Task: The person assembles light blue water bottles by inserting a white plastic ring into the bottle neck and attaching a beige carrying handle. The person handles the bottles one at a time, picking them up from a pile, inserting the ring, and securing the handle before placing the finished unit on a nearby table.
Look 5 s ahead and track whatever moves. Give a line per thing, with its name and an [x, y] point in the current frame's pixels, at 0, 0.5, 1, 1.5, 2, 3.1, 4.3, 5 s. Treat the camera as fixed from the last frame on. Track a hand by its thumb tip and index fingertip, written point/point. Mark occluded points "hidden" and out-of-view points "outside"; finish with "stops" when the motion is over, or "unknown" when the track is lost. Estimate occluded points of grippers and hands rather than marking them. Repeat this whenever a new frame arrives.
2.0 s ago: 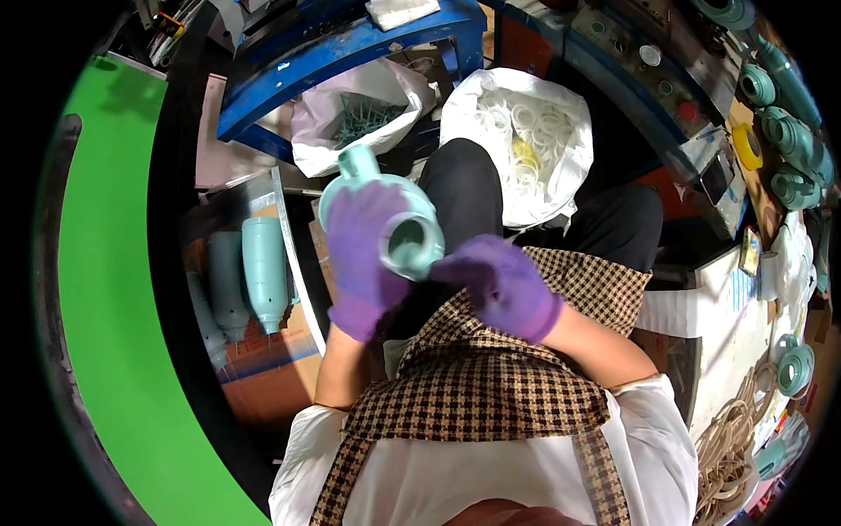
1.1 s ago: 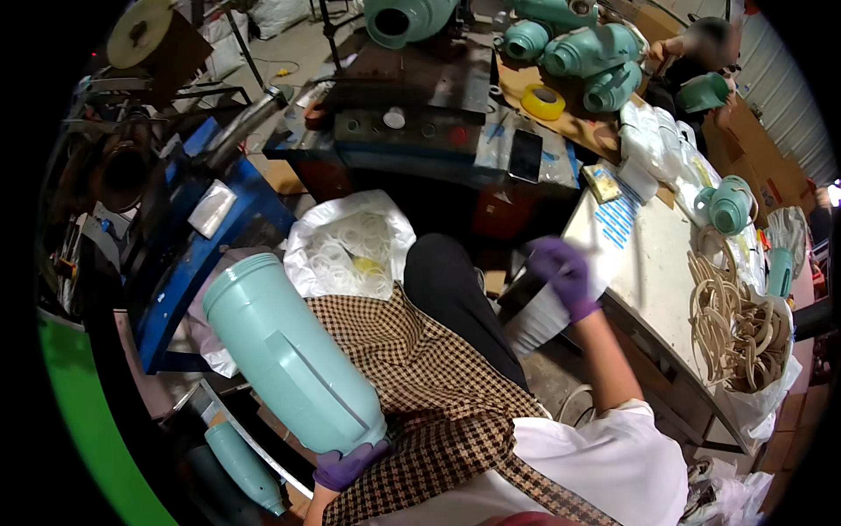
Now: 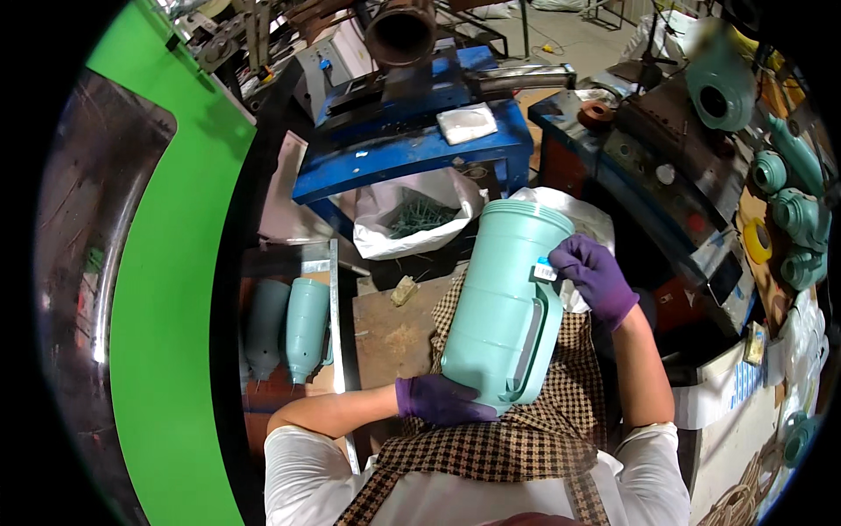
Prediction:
light blue bottle: [506, 305] [474, 308] [348, 167] [411, 16] [419, 25] stops
light blue bottle: [719, 85] [719, 85] [719, 85] [719, 85] [734, 88] [533, 315] [587, 333] [557, 328]
beige carrying handle: hidden hidden hidden hidden hidden hidden [721, 179] [592, 169]
small blue and white sticker: [544, 270] [535, 250] hidden hidden hidden hidden hidden hidden
left hand: [478, 416]/[499, 407] [453, 404]/[453, 370] [341, 247]/[315, 224] [403, 67]/[429, 54] [531, 244]/[555, 198] [547, 195]/[555, 206] [589, 220]/[599, 218] [554, 232]/[562, 224]
right hand: [553, 261]/[557, 265] [533, 240]/[544, 219] [583, 291]/[602, 260] [584, 308]/[590, 285] [708, 131]/[703, 123] [730, 483]/[742, 477] [721, 292]/[697, 275] [604, 249]/[601, 244]

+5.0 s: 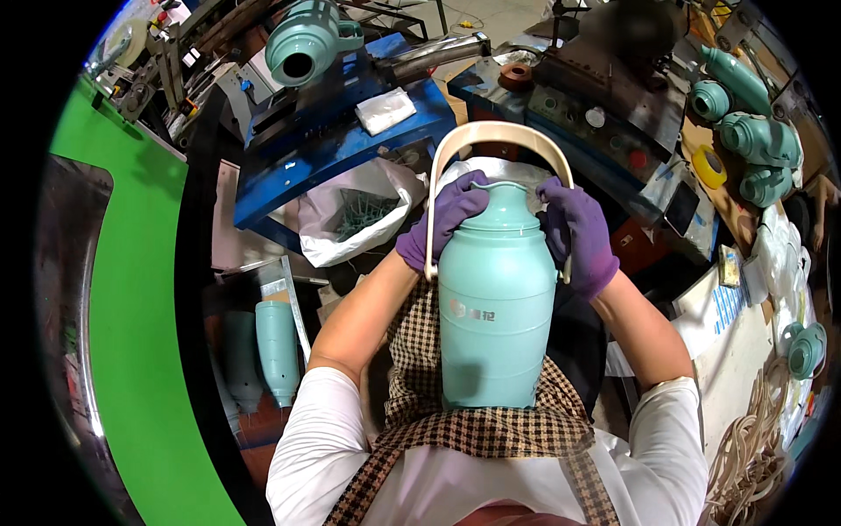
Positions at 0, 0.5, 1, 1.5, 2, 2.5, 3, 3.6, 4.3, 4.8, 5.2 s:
light blue bottle: [307, 42] [307, 42] [307, 42] [307, 42] [313, 110] [649, 38] [646, 23] stops
light blue bottle: [495, 300] [507, 292] [498, 314] [770, 288] [791, 328] stops
light blue bottle: [277, 350] [277, 350] [277, 350] [277, 350] [277, 350] [277, 350] [277, 350] [277, 350] [333, 336] [372, 310] [340, 221]
beige carrying handle: [499, 130] [532, 116] [614, 304] [770, 307] [816, 324] hidden hidden hidden hidden hidden hidden
left hand: [481, 202]/[490, 193] [415, 153]/[484, 142] [529, 333]/[544, 301] [362, 81]/[380, 43] [315, 219]/[258, 171] [624, 51]/[611, 45] [601, 95]/[601, 78] [285, 401]/[300, 398] [378, 360]/[349, 326] [439, 346]/[420, 303] [361, 245]/[315, 201]
right hand: [536, 208]/[533, 204] [574, 213]/[563, 170] [594, 180]/[528, 167] [756, 366]/[758, 344] [743, 350]/[754, 351] [715, 334]/[732, 328] [721, 325]/[732, 311] [402, 460]/[295, 414] [410, 364]/[386, 350] [436, 361]/[430, 338] [467, 271]/[454, 255]

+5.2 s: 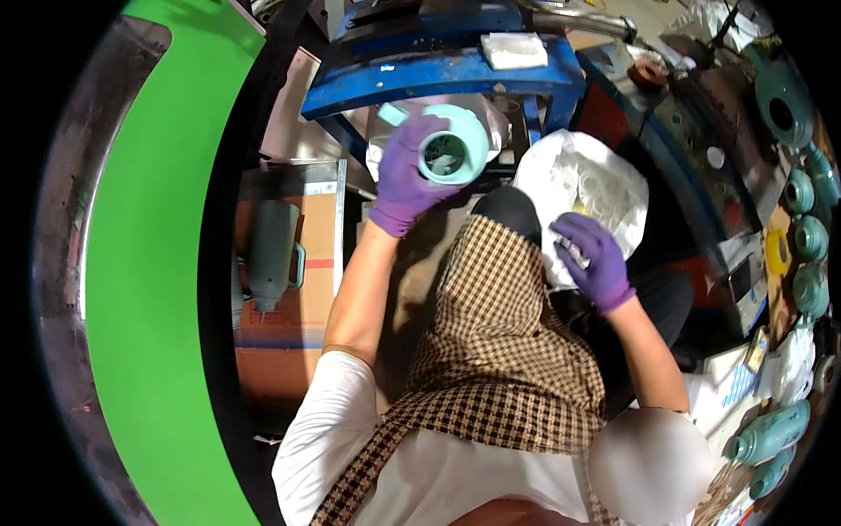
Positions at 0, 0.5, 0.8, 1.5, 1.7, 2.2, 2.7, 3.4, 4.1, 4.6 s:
light blue bottle: [447, 142] [385, 161] [416, 222] [434, 238] [437, 237] [386, 111] outside outside stops
white plastic ring: hidden hidden [593, 216] [506, 286] hidden hidden hidden hidden hidden hidden
left hand: [463, 176]/[435, 110] [411, 208]/[300, 168] [445, 264]/[409, 199] [508, 289]/[531, 223] [520, 308]/[553, 248] [283, 184]/[294, 169] [482, 11]/outside [455, 211]/[464, 201] [452, 249]/[435, 231] [422, 292]/[411, 290]
right hand: [559, 247]/[555, 226] [582, 224]/[587, 223] [590, 220]/[597, 222] [514, 283]/[495, 264] [534, 308]/[515, 286] [617, 317]/[607, 308] [603, 292]/[596, 282] [572, 310]/[565, 305] [565, 327]/[563, 316] [555, 313]/[546, 302]

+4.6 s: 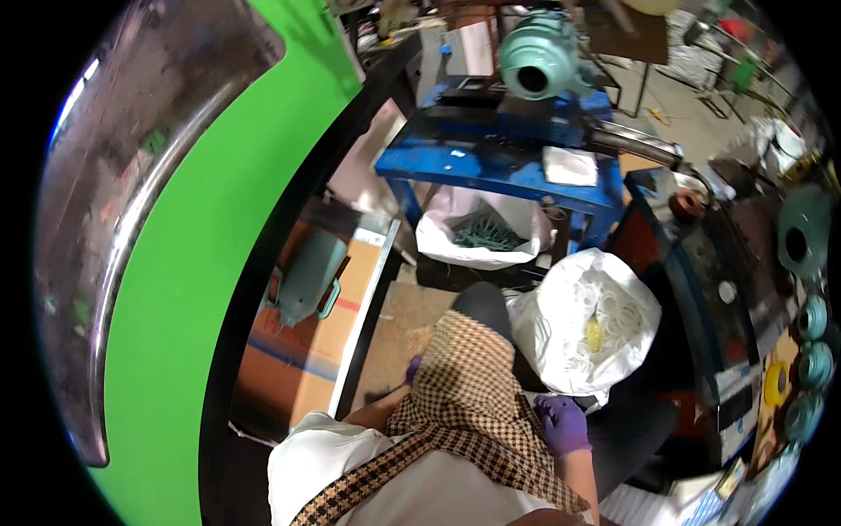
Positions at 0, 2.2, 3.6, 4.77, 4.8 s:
light blue bottle: [804, 233] [561, 394] [543, 384] [555, 414] [551, 413]
beige carrying handle: hidden hidden [434, 448] [727, 346] [723, 344]
left hand: [428, 364]/[418, 359] [618, 309]/[623, 304] [600, 331]/[618, 327] [609, 421]/[649, 413] [609, 416]/[645, 408]
right hand: [545, 414]/[540, 402] outside [530, 475]/[536, 465] [636, 374]/[642, 346] [634, 373]/[642, 344]

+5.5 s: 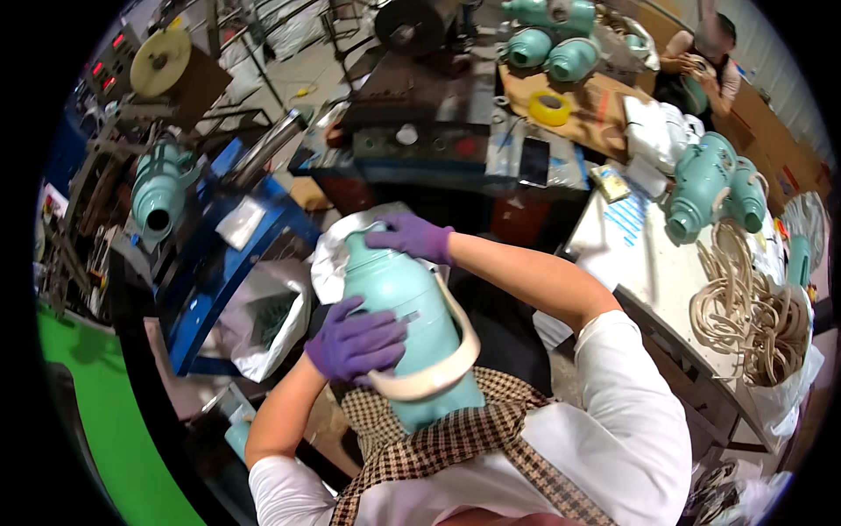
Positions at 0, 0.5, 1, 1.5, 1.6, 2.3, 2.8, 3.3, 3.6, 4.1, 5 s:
left hand: [390, 360]/[400, 344] [315, 226]/[316, 210] [403, 247]/[395, 245] [404, 245]/[406, 242] [400, 249]/[401, 244] [448, 200]/[435, 196] [396, 228]/[390, 226] [362, 243]/[361, 245] [360, 242]/[359, 247] [365, 242]/[361, 246] [336, 244]/[343, 246]

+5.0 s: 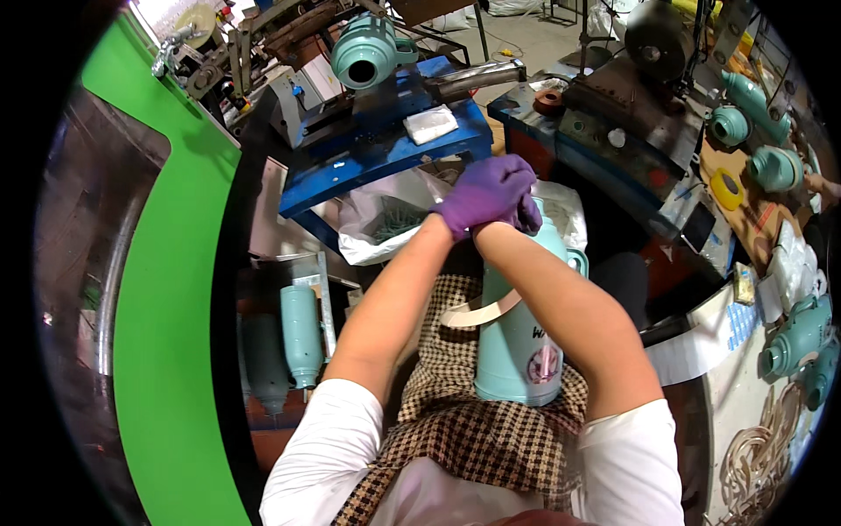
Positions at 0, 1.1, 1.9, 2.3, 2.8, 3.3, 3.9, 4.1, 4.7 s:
light blue bottle: hidden [732, 304] [798, 412] hidden hidden hidden hidden hidden hidden
light blue bottle: [365, 53] [365, 53] [362, 48] [365, 113] [655, 62] [664, 45] [654, 52] hidden hidden
light blue bottle: [301, 335] [301, 335] [301, 335] [301, 335] [301, 335] [301, 335] [301, 335] [301, 335] [304, 311]
left hand: [530, 181]/[532, 188] [422, 275]/[434, 265] [372, 77]/[380, 43] [322, 198]/[293, 149] [627, 89]/[620, 83] [668, 59]/[649, 48] [582, 146]/[595, 137] [360, 327]/[364, 315] [286, 346]/[298, 348]

